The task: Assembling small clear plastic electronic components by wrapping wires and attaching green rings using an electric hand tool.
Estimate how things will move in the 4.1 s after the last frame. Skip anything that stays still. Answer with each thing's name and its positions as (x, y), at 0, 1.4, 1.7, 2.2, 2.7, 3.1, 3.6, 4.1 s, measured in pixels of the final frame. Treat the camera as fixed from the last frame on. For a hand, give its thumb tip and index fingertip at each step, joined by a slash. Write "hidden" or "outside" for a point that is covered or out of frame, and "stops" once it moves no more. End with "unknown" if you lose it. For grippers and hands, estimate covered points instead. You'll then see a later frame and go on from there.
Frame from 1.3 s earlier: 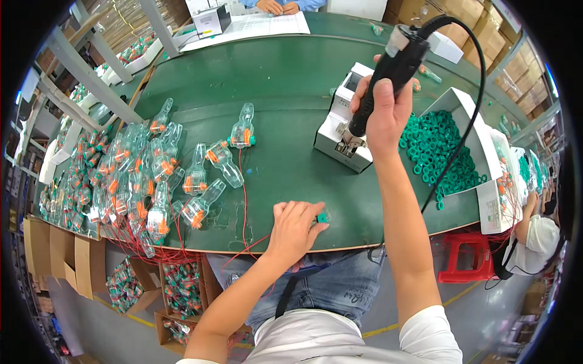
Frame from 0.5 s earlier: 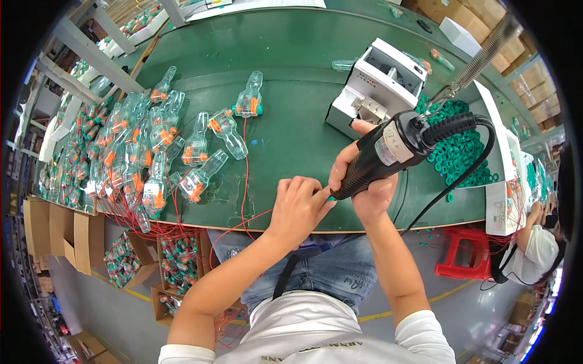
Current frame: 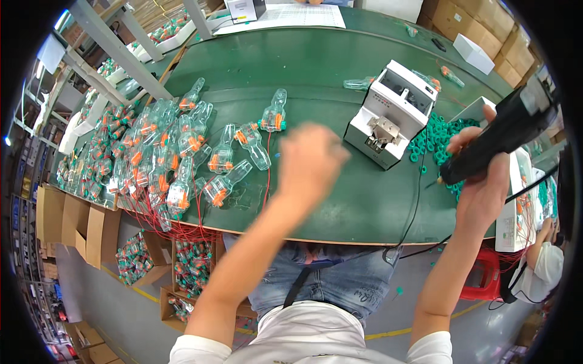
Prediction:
black electric screwdriver: (496, 136) (485, 109) stops
clear plastic toy with red cord: (274, 113) (265, 194) (313, 261) (292, 266) (292, 281) (272, 230) (289, 221) (297, 224)
left hand: (336, 157)/(320, 142) (247, 206)/(247, 189) (300, 271)/(304, 256) (284, 275)/(278, 257) (272, 283)/(277, 268) (279, 257)/(259, 245) (306, 245)/(304, 215) (303, 239)/(303, 219)
right hand: (498, 148)/(485, 113) (342, 290)/(338, 287) (352, 272)/(347, 268) (306, 303)/(301, 295) (306, 288)/(303, 281) (301, 269)/(309, 263) (321, 252)/(318, 243) (305, 266)/(315, 255)

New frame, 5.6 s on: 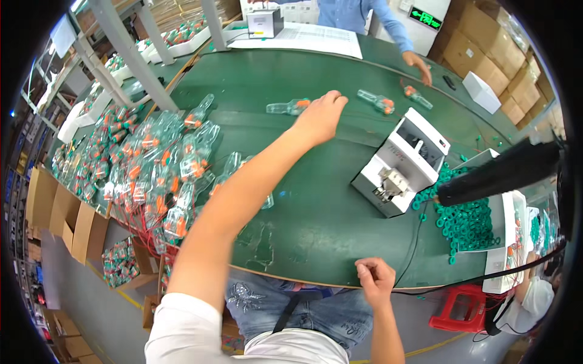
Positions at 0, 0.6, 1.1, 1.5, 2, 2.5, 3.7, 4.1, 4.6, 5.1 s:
black electric screwdriver: (496, 175) (496, 175) (496, 175) (496, 175) (442, 132) (411, 212) (490, 214) (469, 121) stops
clear plastic toy with red cord: (291, 107) (285, 148) (288, 172) (290, 195) (290, 195) (290, 195) (290, 195) (290, 195) (290, 195) (292, 179)
left hand: (329, 114)/(339, 100) (316, 234)/(318, 225) (311, 141)/(314, 140) (329, 167)/(330, 152) (351, 261)/(354, 252) (353, 253)/(354, 244) (357, 252)/(361, 255) (340, 262)/(355, 278) (338, 271)/(350, 286) (299, 189)/(278, 174)
right hand: (361, 264)/(359, 264) (351, 210)/(346, 199) (294, 309)/(297, 307) (354, 307)/(370, 303) (448, 138)/(446, 117) (425, 240)/(407, 181) (490, 226)/(495, 191) (358, 274)/(357, 267) (347, 275)/(345, 277) (338, 302)/(350, 281)

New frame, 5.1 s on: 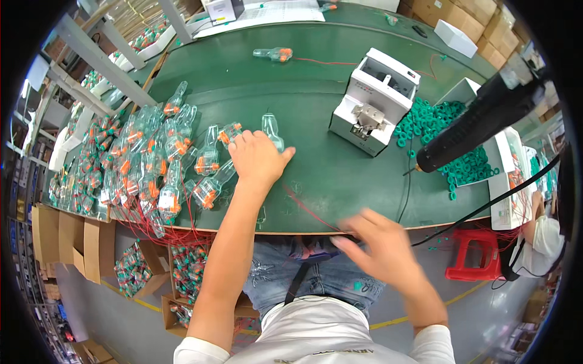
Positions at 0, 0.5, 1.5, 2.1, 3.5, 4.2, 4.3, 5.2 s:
clear plastic toy with red cord: (271, 136) (292, 171) (292, 225) (288, 268) (283, 213) (296, 205) (296, 206) (244, 296)
left hand: (282, 147)/(259, 136) (281, 168)/(297, 162) (282, 246)/(286, 211) (272, 273)/(272, 260) (287, 235)/(284, 190) (301, 224)/(291, 190) (302, 224)/(292, 190) (246, 295)/(247, 286)
right hand: (339, 249)/(347, 224) (315, 223)/(311, 213) (339, 229)/(343, 220) (298, 268)/(302, 263) (305, 239)/(314, 239) (318, 227)/(318, 222) (315, 231)/(319, 224) (300, 239)/(298, 260)

